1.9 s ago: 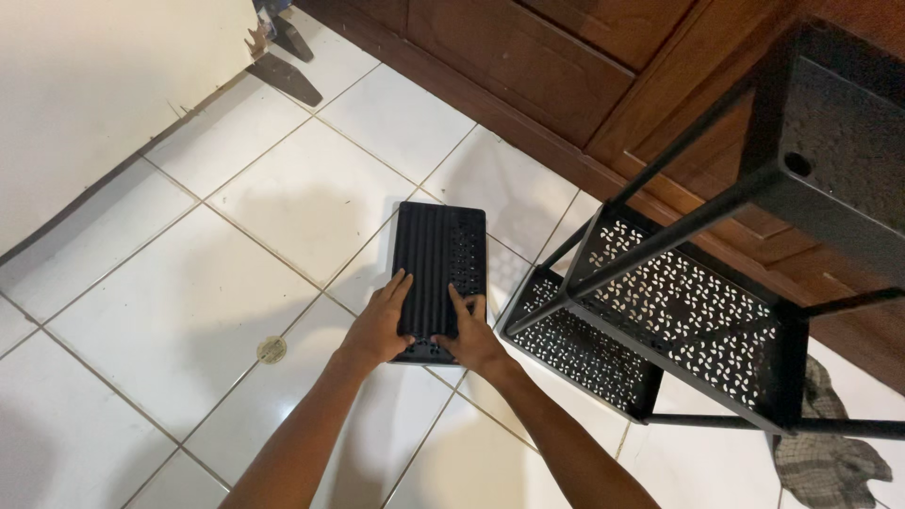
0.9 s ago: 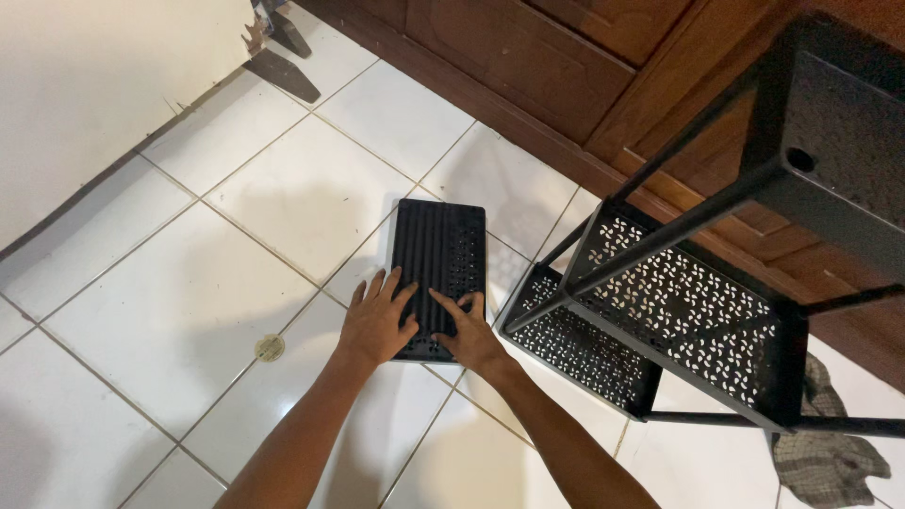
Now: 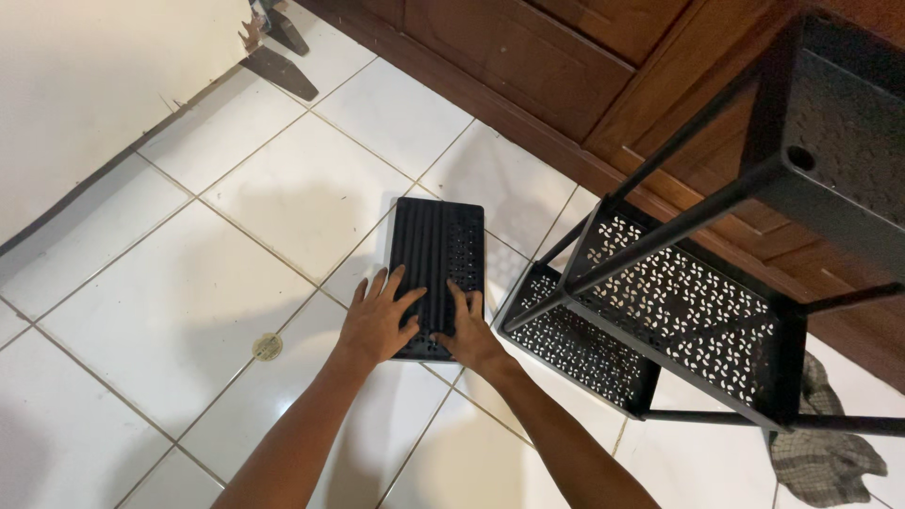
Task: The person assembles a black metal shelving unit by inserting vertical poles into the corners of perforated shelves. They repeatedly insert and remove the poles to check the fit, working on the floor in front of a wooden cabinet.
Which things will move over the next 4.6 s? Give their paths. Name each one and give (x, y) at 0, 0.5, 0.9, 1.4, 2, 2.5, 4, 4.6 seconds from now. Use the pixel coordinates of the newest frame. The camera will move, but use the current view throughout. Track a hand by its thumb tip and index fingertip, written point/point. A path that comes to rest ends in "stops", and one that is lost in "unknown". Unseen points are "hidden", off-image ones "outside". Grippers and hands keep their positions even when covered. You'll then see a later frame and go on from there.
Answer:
black tiered shelving unit: (706, 277) (706, 277) (706, 277) (706, 277) (706, 277) (706, 277) (632, 251) (610, 246)
left hand: (416, 323)/(422, 289) (420, 325)/(427, 293) (426, 327)/(434, 293) (434, 324)/(440, 279) (526, 320)/(542, 248) outside outside outside
right hand: (437, 340)/(456, 280) (436, 341)/(454, 287) (435, 340)/(449, 292) (441, 337)/(452, 290) (537, 328)/(556, 250) outside outside outside

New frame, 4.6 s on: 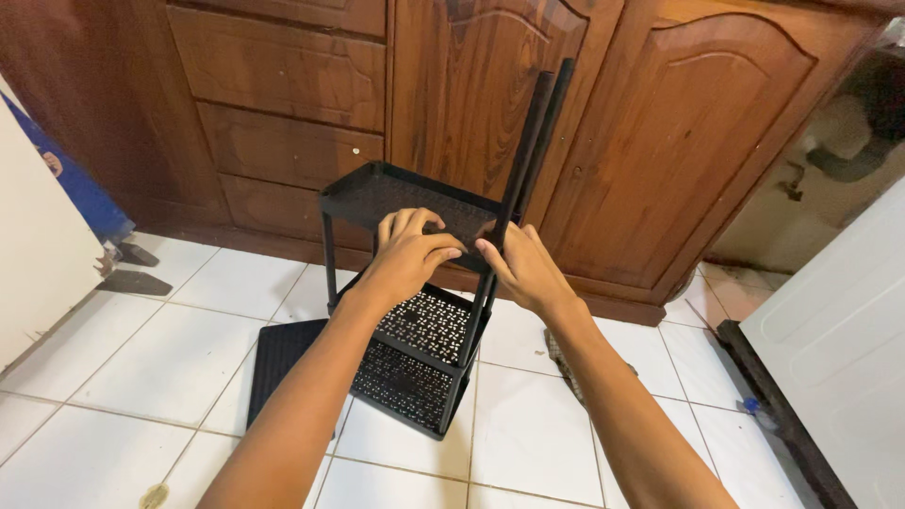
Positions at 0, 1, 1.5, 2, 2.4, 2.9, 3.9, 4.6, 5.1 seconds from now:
black tiered shelving unit: (410, 304) (436, 304) (439, 297) (440, 303) stops
black pole: (520, 163) (344, 157) (349, 153) (349, 157) (352, 153) (341, 157) stops
left hand: (455, 254)/(458, 252) (363, 195)/(387, 190) (389, 202)/(396, 182) (392, 205)/(400, 183) (390, 216)/(397, 193) (384, 202)/(390, 189) (382, 164)/(384, 153) (385, 207)/(391, 197) (381, 219)/(380, 208)
right hand: (480, 244)/(480, 241) (369, 271)/(390, 258) (388, 266)/(403, 236) (384, 266)/(398, 236) (382, 260)/(402, 226) (376, 266)/(397, 231) (369, 271)/(384, 240) (371, 265)/(384, 236) (373, 264)/(394, 234)

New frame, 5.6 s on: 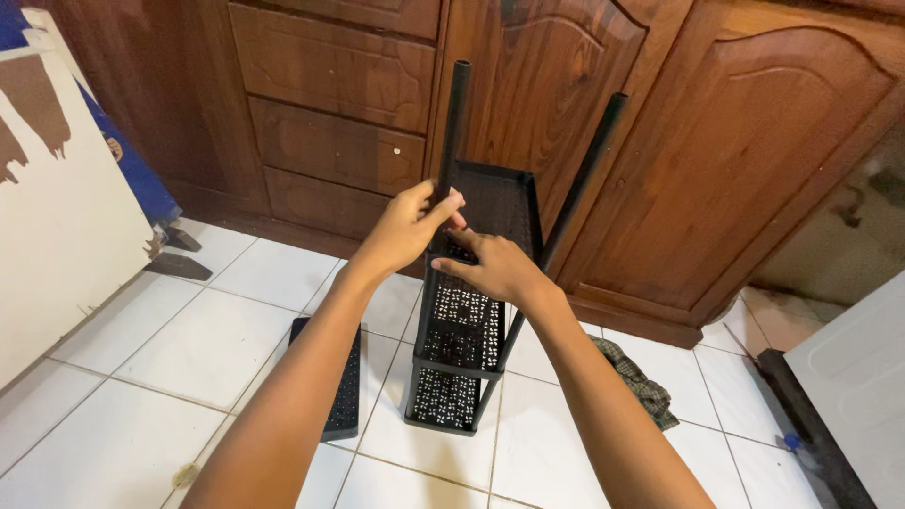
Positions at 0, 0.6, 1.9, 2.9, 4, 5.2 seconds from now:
black pole: (450, 156) (444, 154) (431, 148) (438, 147) (428, 152) (434, 147)
left hand: (461, 198)/(462, 204) (468, 164)/(441, 205) (448, 169)/(441, 212) (439, 213)/(428, 197) (437, 162)/(440, 208) (438, 166)/(452, 185)
right hand: (435, 266)/(454, 232) (429, 270)/(436, 246) (430, 265)/(436, 243) (431, 254)/(441, 233) (431, 269)/(430, 250) (432, 264)/(434, 230)

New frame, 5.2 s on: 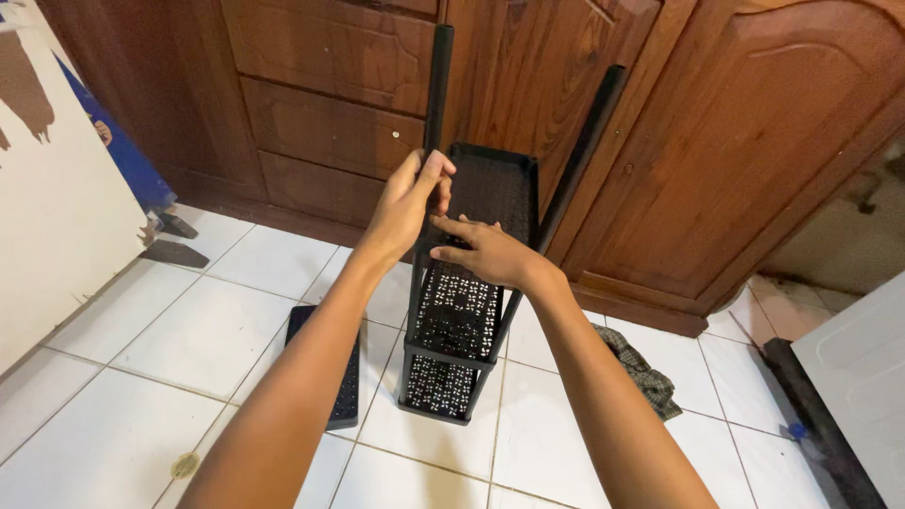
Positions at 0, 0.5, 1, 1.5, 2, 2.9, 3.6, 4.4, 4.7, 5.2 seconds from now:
black tiered shelving unit: (461, 293) (459, 291) (459, 294) (461, 294) (470, 295) (488, 306) stops
black pole: (434, 131) (433, 130) (431, 131) (438, 135) (464, 137) stops
left hand: (438, 152)/(453, 172) (433, 186)/(438, 175) (439, 188)/(433, 176) (465, 271)/(428, 181) (465, 257)/(458, 219) (473, 271)/(464, 228) (468, 270)/(472, 230) (465, 187)/(479, 180) (464, 204)/(481, 184) (465, 204)/(458, 188)
right hand: (432, 255)/(434, 219) (432, 252)/(432, 220) (433, 251)/(430, 221) (440, 178)/(421, 172) (447, 160)/(442, 183) (446, 158)/(456, 188) (459, 171)/(467, 166) (447, 265)/(446, 220) stops

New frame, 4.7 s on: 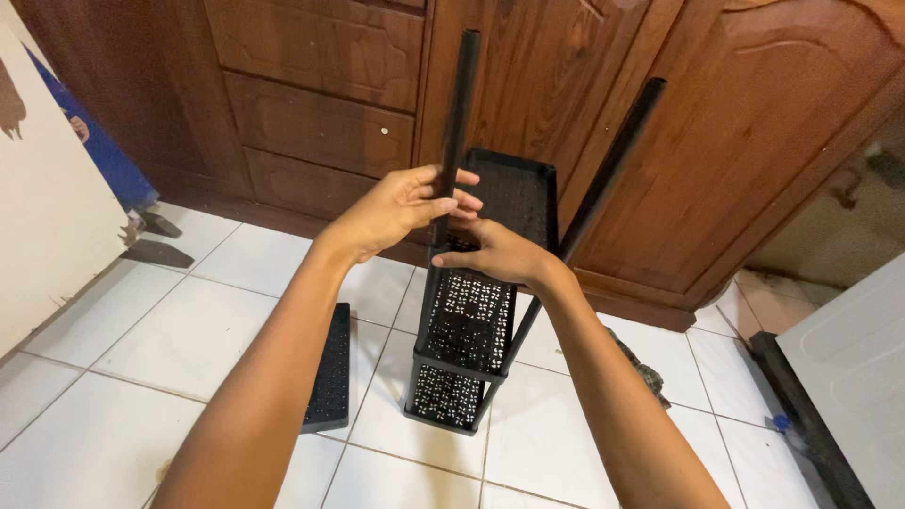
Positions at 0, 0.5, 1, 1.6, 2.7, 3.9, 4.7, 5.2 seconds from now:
left hand: (456, 204)/(473, 183) (457, 204)/(450, 186) (445, 214)/(448, 199) (454, 207)/(456, 192) (453, 222)/(439, 197) (454, 222)/(455, 205) (463, 222)/(426, 204) (447, 217)/(434, 204)
right hand: (436, 265)/(445, 219) (437, 263)/(445, 221) (435, 261)/(437, 220) (431, 262)/(440, 215) (430, 262)/(447, 209) (431, 262)/(445, 205) (432, 247)/(434, 235) (432, 245)/(439, 227)

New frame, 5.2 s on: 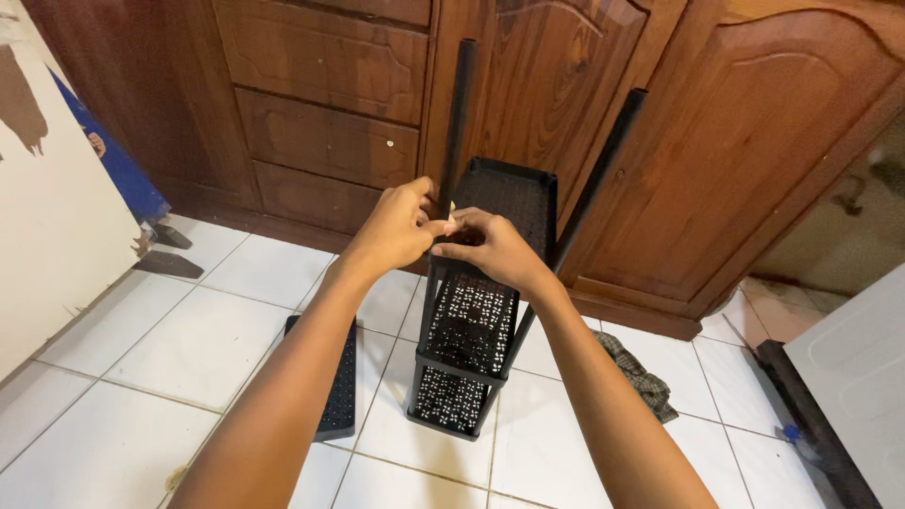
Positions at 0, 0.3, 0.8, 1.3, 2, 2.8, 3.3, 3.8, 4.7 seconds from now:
black pole: (454, 141) (450, 141) (437, 127) (373, 144) (409, 166) (402, 166) (405, 167) (405, 173) (453, 180)
left hand: (450, 225)/(438, 212) (446, 222)/(452, 209) (453, 218)/(426, 202) (423, 163)/(431, 173) (354, 143)/(359, 153) (313, 151)/(302, 142) (318, 154)/(316, 159) (312, 160)/(282, 167) (465, 192)/(445, 226)
right hand: (436, 252)/(442, 234) (437, 252)/(447, 238) (436, 250)/(448, 241) (465, 204)/(456, 201) (522, 172)/(509, 171) (498, 185)/(495, 188) (507, 179)/(492, 179) (503, 182)/(505, 190) (473, 147)/(457, 129)

